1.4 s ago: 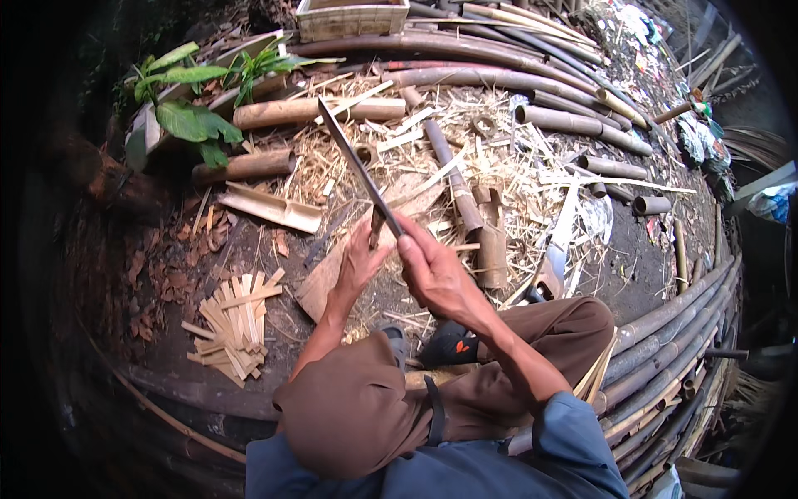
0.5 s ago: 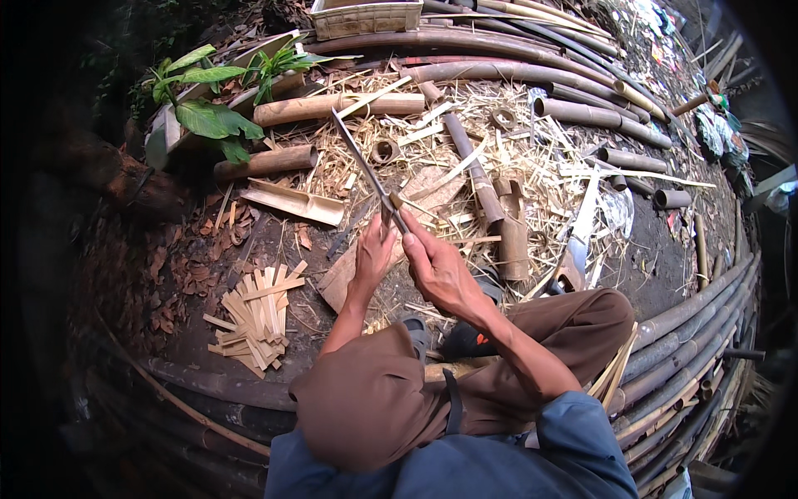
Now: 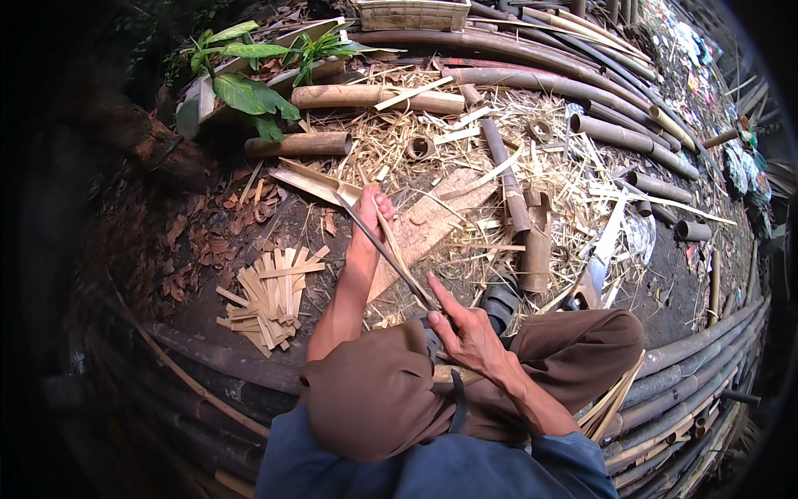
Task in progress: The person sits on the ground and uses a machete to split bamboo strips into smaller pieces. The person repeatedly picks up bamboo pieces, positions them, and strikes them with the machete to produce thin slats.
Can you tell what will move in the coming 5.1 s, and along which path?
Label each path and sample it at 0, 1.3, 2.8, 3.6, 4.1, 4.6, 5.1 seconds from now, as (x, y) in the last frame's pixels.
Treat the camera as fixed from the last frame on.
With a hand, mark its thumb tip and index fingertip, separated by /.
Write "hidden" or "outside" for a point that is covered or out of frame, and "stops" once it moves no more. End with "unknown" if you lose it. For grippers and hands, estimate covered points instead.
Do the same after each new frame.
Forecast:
machete with black handle: (397, 264) (406, 246) (391, 244) (391, 231) (386, 231) (380, 229) (372, 221)
pale flat bamboo slat: (391, 241) (371, 194) (386, 194) (393, 203) stops
left hand: (366, 180)/(378, 197) (356, 164)/(341, 150) (345, 137)/(346, 175) (338, 156)/(346, 197) (331, 162)/(341, 197) (330, 162)/(341, 199) (338, 161)/(349, 197)
right hand: (432, 318)/(432, 276) (432, 292)/(430, 272) (397, 286)/(400, 276) (399, 269)/(402, 264) (391, 274)/(394, 267) (390, 268)/(393, 259) (388, 271)/(392, 261)

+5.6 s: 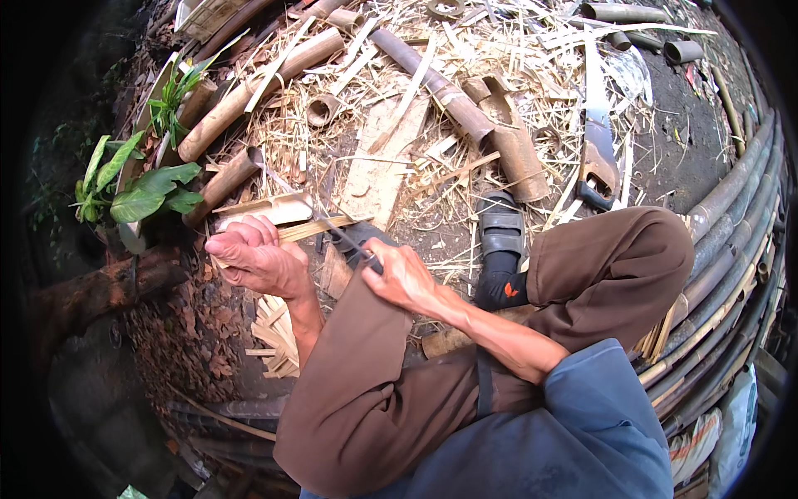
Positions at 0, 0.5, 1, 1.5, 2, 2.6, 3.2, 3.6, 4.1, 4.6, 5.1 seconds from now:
machete with black handle: (334, 228) (365, 215) (389, 205) (393, 218) (378, 221) (404, 208) (364, 274) (390, 239) (390, 241) (411, 169) (416, 173)
pale flat bamboo slat: (295, 232) (307, 187) (367, 134) (357, 147) (248, 209) (206, 279) (291, 304) (286, 304) (287, 302) (306, 300) (354, 291)
pale flat bamboo slat: hidden (364, 125) (380, 100) (359, 122) (270, 179) (286, 184) stops
left hand: (205, 242)/(250, 252) (328, 160)/(306, 101) (396, 115)/(389, 144) (383, 138)/(376, 159) (186, 192)/(208, 163) (158, 253)/(164, 238) (277, 297)/(268, 290) (279, 294)/(267, 287) (280, 288)/(272, 280) (279, 308)/(282, 298) (337, 313)/(335, 308)
right hand: (368, 269)/(374, 255) (391, 249)/(386, 232) (408, 230)/(410, 218) (415, 241)/(419, 234) (406, 244)/(409, 232) (422, 243)/(427, 224) (398, 294)/(408, 280) (411, 267)/(427, 262) (414, 262)/(430, 259) (427, 186)/(435, 170) (336, 162)/(340, 160)

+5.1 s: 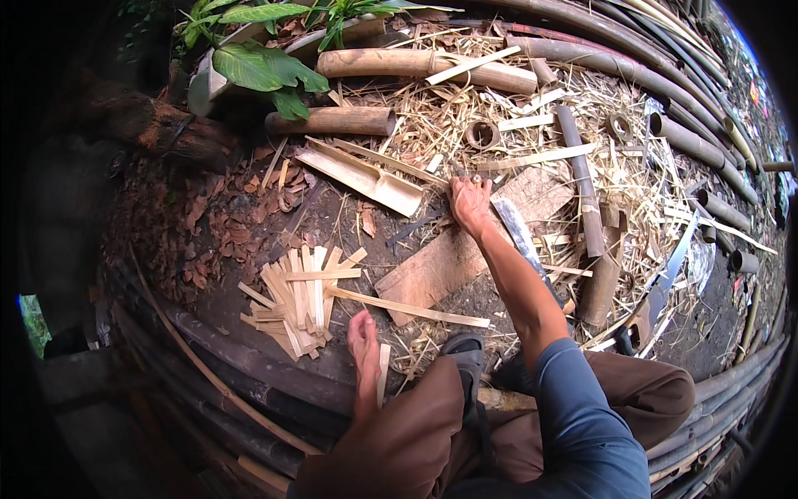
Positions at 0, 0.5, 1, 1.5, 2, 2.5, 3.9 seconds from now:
machete with black handle: (526, 243) (526, 243) (492, 265) (461, 280) (464, 278) (474, 281) (424, 279)
pale flat bamboo slat: (390, 163) (385, 220) (378, 248) (386, 258) (365, 224) (412, 285) (413, 234)
left hand: (370, 317)/(366, 310) (313, 187)/(327, 178) (332, 251)/(350, 238) (347, 261)/(366, 256) (420, 241)/(413, 224) (361, 289)/(401, 295) (362, 254)/(373, 240)
right hand: (454, 185)/(456, 184) (492, 265)/(496, 255) (497, 299)/(509, 298) (467, 315)/(478, 312) (479, 313)/(489, 316) (482, 315)/(494, 316) (461, 317)/(471, 314)

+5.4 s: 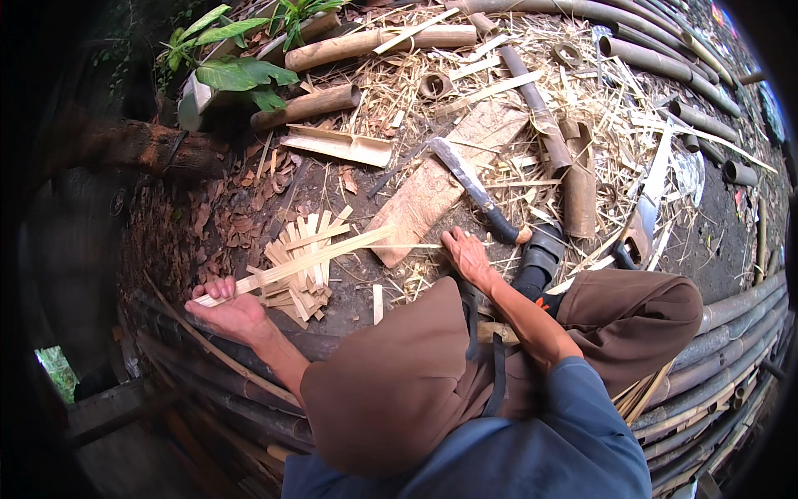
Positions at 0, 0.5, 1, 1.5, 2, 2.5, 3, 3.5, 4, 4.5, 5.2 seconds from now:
machete with black handle: (474, 190) (474, 190) (474, 190) (474, 190) (474, 190) (474, 190) (469, 195) (466, 205) (470, 200) (531, 204) (504, 101)
pale flat bamboo slat: (401, 246) (333, 223) (357, 237) (361, 195) (388, 354) (388, 354) (388, 354) hidden hidden hidden hidden
pale flat bamboo slat: (297, 264) (316, 249) (330, 256) (249, 350) (215, 394) (324, 436) (305, 440) hidden hidden hidden hidden
dark brown split bamboo section: (536, 107) (536, 107) (536, 107) (536, 107) (536, 107) (536, 107) (536, 107) (536, 107) (541, 97) (428, 67) (448, 139)
left hand: (183, 302)/(201, 289) (272, 240)/(290, 219) (270, 239)/(295, 227) (317, 226)/(337, 214) (255, 401)/(258, 401) (319, 428)/(309, 433) (303, 271)/(297, 265) (461, 137)/(458, 134) (562, 126)/(561, 126) (450, 65)/(436, 60) (458, 152)/(454, 138)
right hand: (447, 247)/(449, 242) (427, 237)/(418, 216) (440, 244)/(435, 229) (424, 237)/(441, 239) (520, 225)/(525, 212) (568, 254)/(576, 242) (499, 228)/(510, 210) (479, 272)/(494, 257) (467, 266)/(477, 256) (509, 234)/(511, 240) (523, 195)/(511, 169)

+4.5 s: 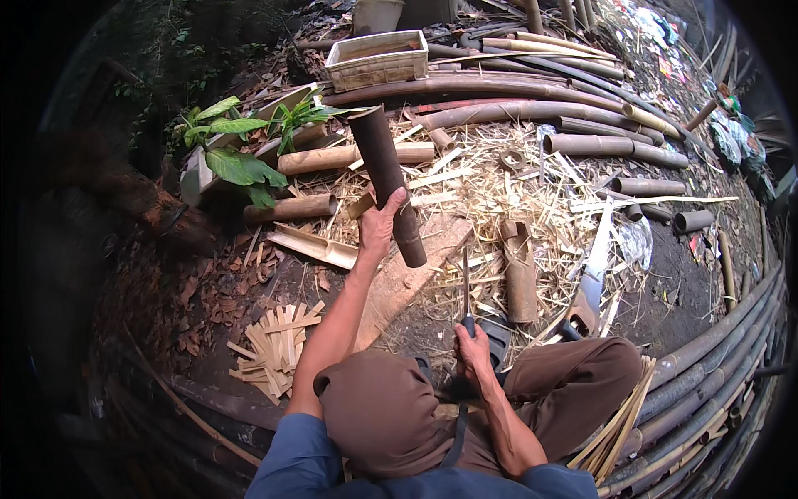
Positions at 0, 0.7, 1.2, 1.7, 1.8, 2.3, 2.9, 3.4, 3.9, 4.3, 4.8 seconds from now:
machete with black handle: (466, 297) (400, 231) (408, 244) (392, 225) (388, 205) (431, 227) (450, 264) (393, 290) (363, 285) (389, 288) (420, 300)
dark brown split bamboo section: (389, 187) (402, 248) (399, 257) (405, 238) (397, 217) (418, 237) (355, 256) (346, 273) (348, 281) (349, 264) (348, 264)
left hand: (401, 189)/(393, 183) (407, 258)/(404, 248) (409, 261)/(408, 251) (412, 244)/(408, 242) (411, 244)/(404, 240) (437, 212)/(421, 210) (346, 221)/(347, 211) (276, 253)/(297, 245) (271, 263)/(300, 269) (285, 241)/(301, 243) (279, 236)/(294, 229)
right hand: (457, 325)/(460, 330) (437, 288)/(434, 270) (430, 298)/(430, 279) (426, 294)/(436, 264) (431, 287)/(441, 256) (444, 281)/(447, 265) (454, 302)/(464, 293) (400, 323)/(409, 326) (377, 323)/(385, 327) (391, 311)/(395, 321) (426, 323)/(430, 332)

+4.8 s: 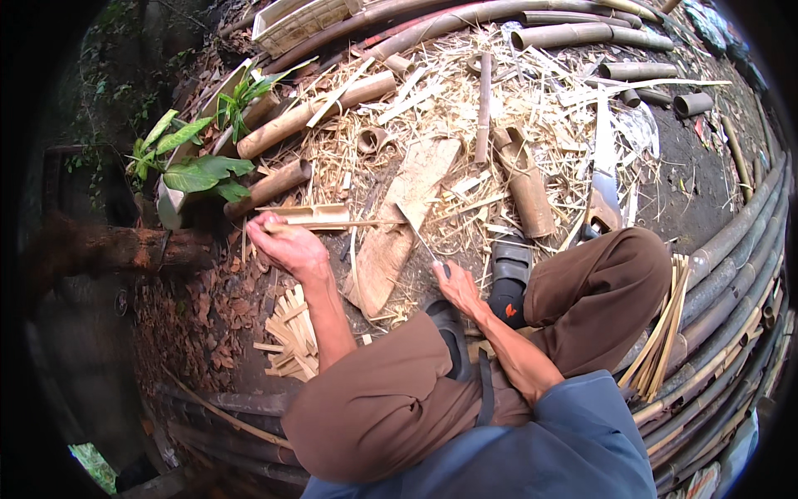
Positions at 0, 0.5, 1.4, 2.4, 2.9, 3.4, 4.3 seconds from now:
machete with black handle: (421, 240) (365, 213) (452, 122) (324, 254) (341, 241) (419, 229) (414, 234)
dark brown split bamboo section: (334, 223) (328, 233) (330, 260) (331, 244) (337, 244) (357, 238) (337, 242)
left hand: (247, 224)/(262, 210) (339, 231)/(336, 223) (343, 283)/(338, 260) (266, 253)/(287, 259) (281, 251)/(296, 256) (298, 260)/(312, 260) (269, 258)/(283, 259)
right hand: (438, 260)/(445, 268) (418, 247)/(423, 230) (469, 175)/(477, 175) (363, 288)/(372, 281) (388, 273)/(400, 277) (418, 258)/(429, 264) (425, 259)/(435, 264)

